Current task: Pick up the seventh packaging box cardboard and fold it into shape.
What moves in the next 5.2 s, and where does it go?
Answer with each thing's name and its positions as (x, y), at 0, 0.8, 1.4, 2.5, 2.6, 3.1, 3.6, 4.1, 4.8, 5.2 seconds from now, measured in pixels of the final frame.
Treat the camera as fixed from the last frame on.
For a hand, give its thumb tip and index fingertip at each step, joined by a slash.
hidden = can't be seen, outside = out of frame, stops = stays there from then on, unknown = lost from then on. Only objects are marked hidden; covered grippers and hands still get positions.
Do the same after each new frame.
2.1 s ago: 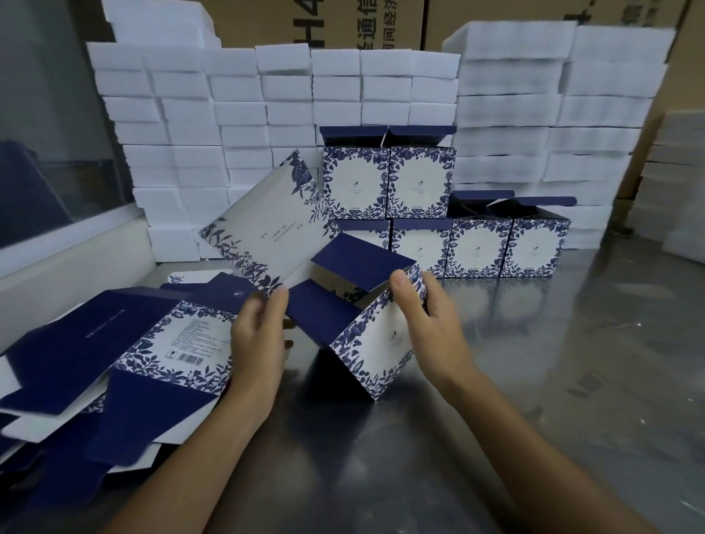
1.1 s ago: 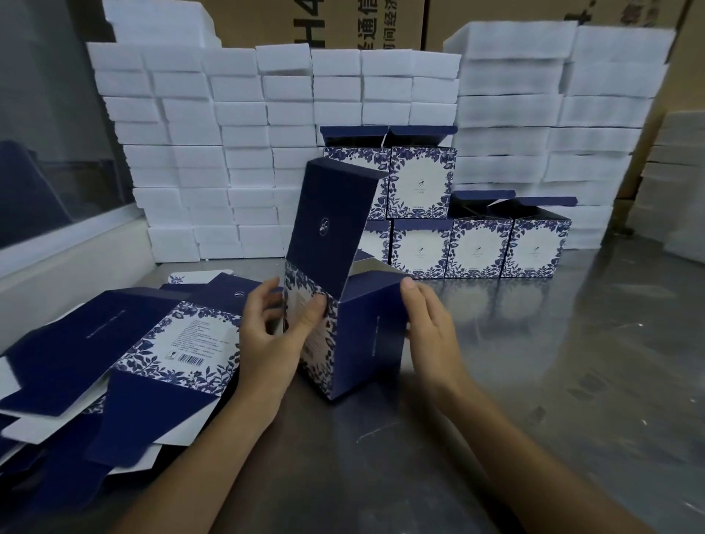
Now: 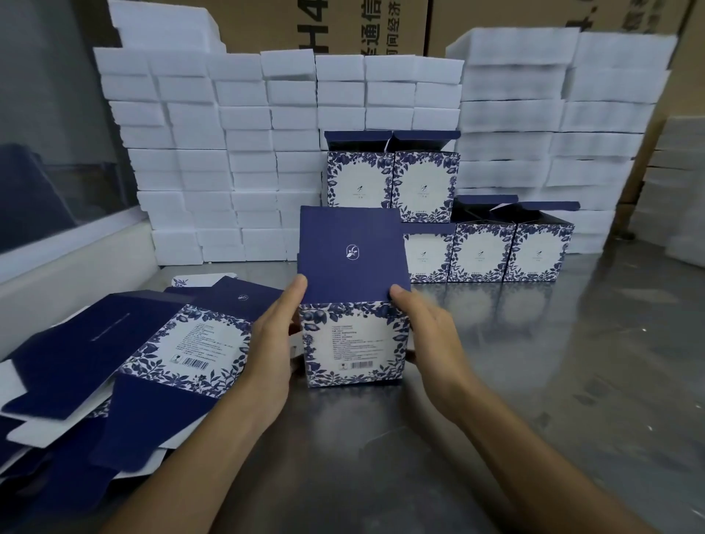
navy and white floral box: (352, 319) (357, 310) (335, 290) (345, 290) (347, 292) (351, 297) (361, 310) (363, 303) (322, 310) (340, 324)
left hand: (312, 282)/(328, 282) (323, 300)/(338, 295) (346, 305)/(328, 330) (338, 314)/(315, 328) (339, 316)/(316, 329) (338, 321)/(312, 330) (312, 303)/(323, 306) (284, 285)/(286, 289) (360, 308)/(278, 270) (355, 331)/(322, 281)
right hand: (388, 292)/(367, 288) (404, 270)/(387, 250) (361, 301)/(361, 363) (385, 296)/(389, 354) (389, 294)/(395, 355) (418, 297)/(404, 353) (410, 288)/(419, 289) (379, 303)/(415, 285) (338, 353)/(366, 362) (399, 304)/(399, 333)

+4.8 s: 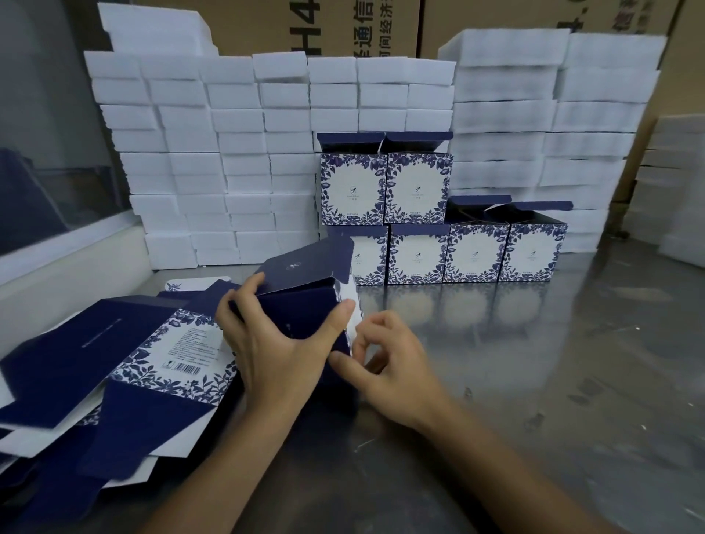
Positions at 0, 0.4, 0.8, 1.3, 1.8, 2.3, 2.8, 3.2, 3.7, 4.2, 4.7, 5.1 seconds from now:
navy and white floral box: (314, 314) (333, 327) (373, 332) (370, 327) (369, 327) (366, 325) (362, 322) (362, 321) (374, 308) (441, 266) (508, 190) (519, 172)
left hand: (352, 311)/(270, 274) (347, 334)/(315, 284) (339, 339)/(353, 291) (337, 311)/(348, 289) (331, 307)/(343, 291) (326, 306)/(338, 290) (324, 304)/(334, 289) (325, 306)/(329, 285) (347, 326)/(360, 284) (370, 367)/(365, 358) (368, 342)/(360, 336) (370, 337)/(359, 331)
right hand: (331, 356)/(359, 365) (392, 307)/(393, 336) (391, 293)/(386, 285) (354, 309)/(349, 295) (369, 302)/(371, 291) (387, 299)/(384, 286) (399, 294)/(391, 284) (413, 294)/(407, 282) (345, 344)/(420, 266) (413, 293)/(500, 257) (482, 201)/(579, 171) (475, 185)/(555, 143)

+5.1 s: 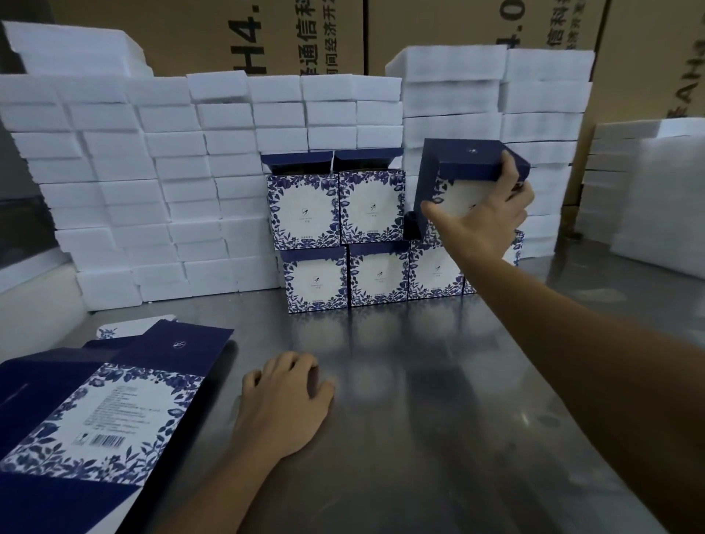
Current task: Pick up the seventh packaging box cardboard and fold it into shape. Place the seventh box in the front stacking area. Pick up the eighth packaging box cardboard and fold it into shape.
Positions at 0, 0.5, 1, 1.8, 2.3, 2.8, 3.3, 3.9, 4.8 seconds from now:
navy and white floral box: (468, 187) (447, 205) (443, 204) (437, 203) stops
navy and white floral box cardboard: (72, 424) (72, 424) (72, 424) (72, 424) (72, 424) (65, 434) (73, 421) (264, 382) (346, 363)
left hand: (330, 372)/(319, 365) (331, 372)/(321, 366) (330, 373)/(320, 365) (331, 373)/(320, 367) (324, 382)/(312, 383) (209, 395)/(152, 363) (175, 408)/(157, 346) (342, 393)/(340, 353) (279, 416)/(283, 361)
right hand: (427, 202)/(501, 156) (415, 214)/(478, 170) (409, 223)/(456, 182) (395, 296)/(409, 293) (335, 379)/(341, 388) (347, 368)/(347, 382) (353, 363)/(349, 376) (347, 348)/(325, 371) (423, 323)/(418, 302)

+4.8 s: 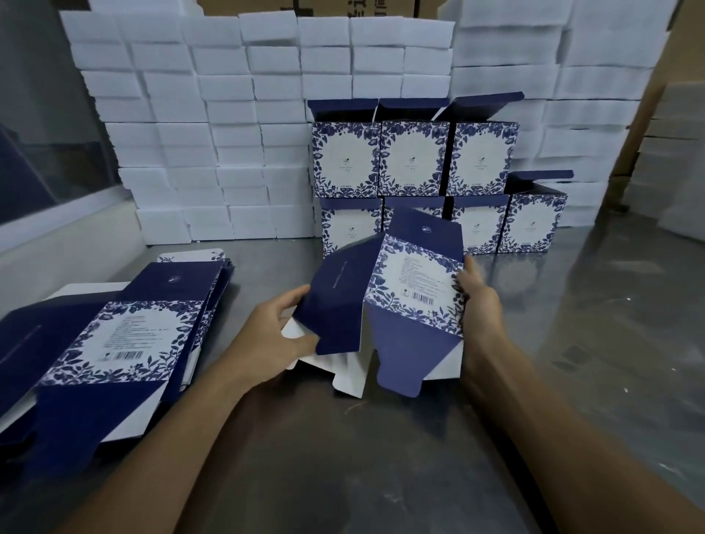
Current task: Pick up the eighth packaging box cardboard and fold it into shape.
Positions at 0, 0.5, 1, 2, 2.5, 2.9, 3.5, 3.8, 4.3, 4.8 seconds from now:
navy and white floral box cardboard: (380, 297) (348, 273) (340, 288) (326, 270) (341, 279) (335, 271) (345, 273) (351, 266) (349, 265) (347, 252)
left hand: (318, 337)/(324, 290) (316, 316)/(330, 320) (342, 305)/(346, 305) (313, 298)/(305, 278) (281, 263)/(299, 268) (270, 265)/(289, 297) (279, 269)/(287, 312) (283, 273)/(304, 297) (290, 271)/(295, 308) (318, 286)/(329, 314)
right hand: (454, 269)/(451, 251) (388, 266)/(403, 229) (354, 302)/(359, 266) (355, 308)/(368, 242) (412, 252)/(394, 298) (427, 260)/(414, 254) (352, 312)/(367, 292) (356, 299)/(382, 270) (379, 277)/(388, 284) (372, 281)/(379, 306)

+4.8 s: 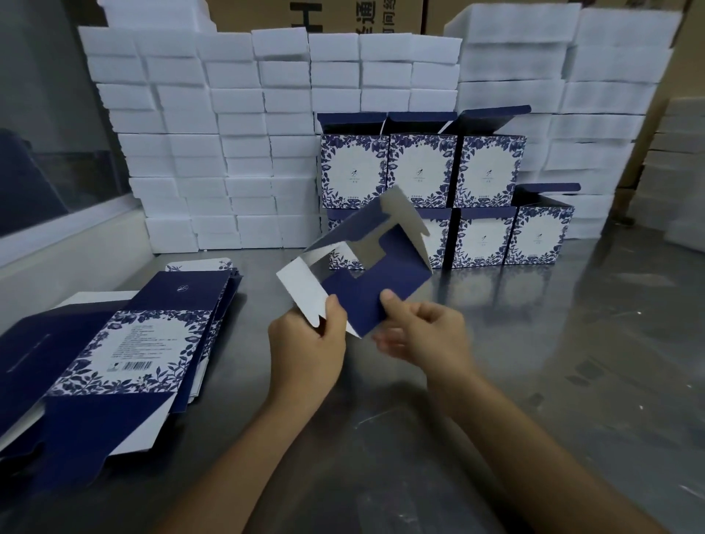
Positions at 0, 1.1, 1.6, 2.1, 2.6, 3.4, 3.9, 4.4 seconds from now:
navy and white floral box cardboard: (358, 264) (367, 269) (367, 273) (365, 276) (367, 288) (367, 286) (367, 295) (350, 298)
left hand: (328, 298)/(339, 326) (335, 299)/(347, 330) (330, 302)/(339, 329) (324, 304)/(320, 337) (328, 313)/(322, 251) (336, 290)/(337, 273) (334, 283)/(337, 281) (306, 270)/(308, 288)
right hand: (382, 293)/(390, 318) (398, 295)/(393, 344) (420, 282)/(410, 327) (427, 285)/(428, 325) (408, 281)/(411, 246) (392, 291)/(408, 257) (414, 284)/(413, 287) (391, 300)/(392, 312)

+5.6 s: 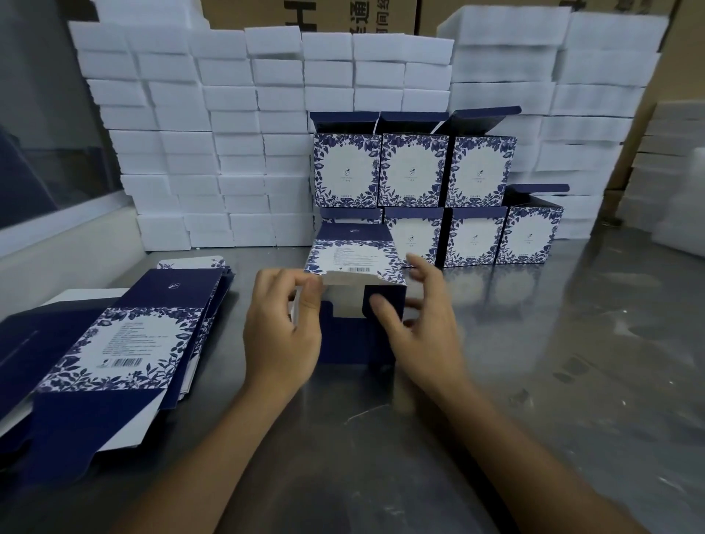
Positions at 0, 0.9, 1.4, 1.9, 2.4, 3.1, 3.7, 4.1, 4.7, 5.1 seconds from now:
left hand: (315, 277)/(319, 285) (304, 287)/(293, 308) (317, 299)/(298, 321) (328, 313)/(300, 343) (318, 344)/(302, 355) (311, 292)/(314, 267) (333, 290)/(339, 280) (331, 287)/(337, 280) (326, 287)/(330, 276) (327, 288)/(326, 275)
right hand: (374, 297)/(400, 259) (385, 282)/(373, 273) (386, 282)/(375, 270) (390, 280)/(382, 267) (403, 272)/(390, 265) (388, 287)/(378, 271) (355, 293)/(345, 286) (367, 288)/(363, 284) (392, 285)/(384, 272) (392, 285)/(397, 268)

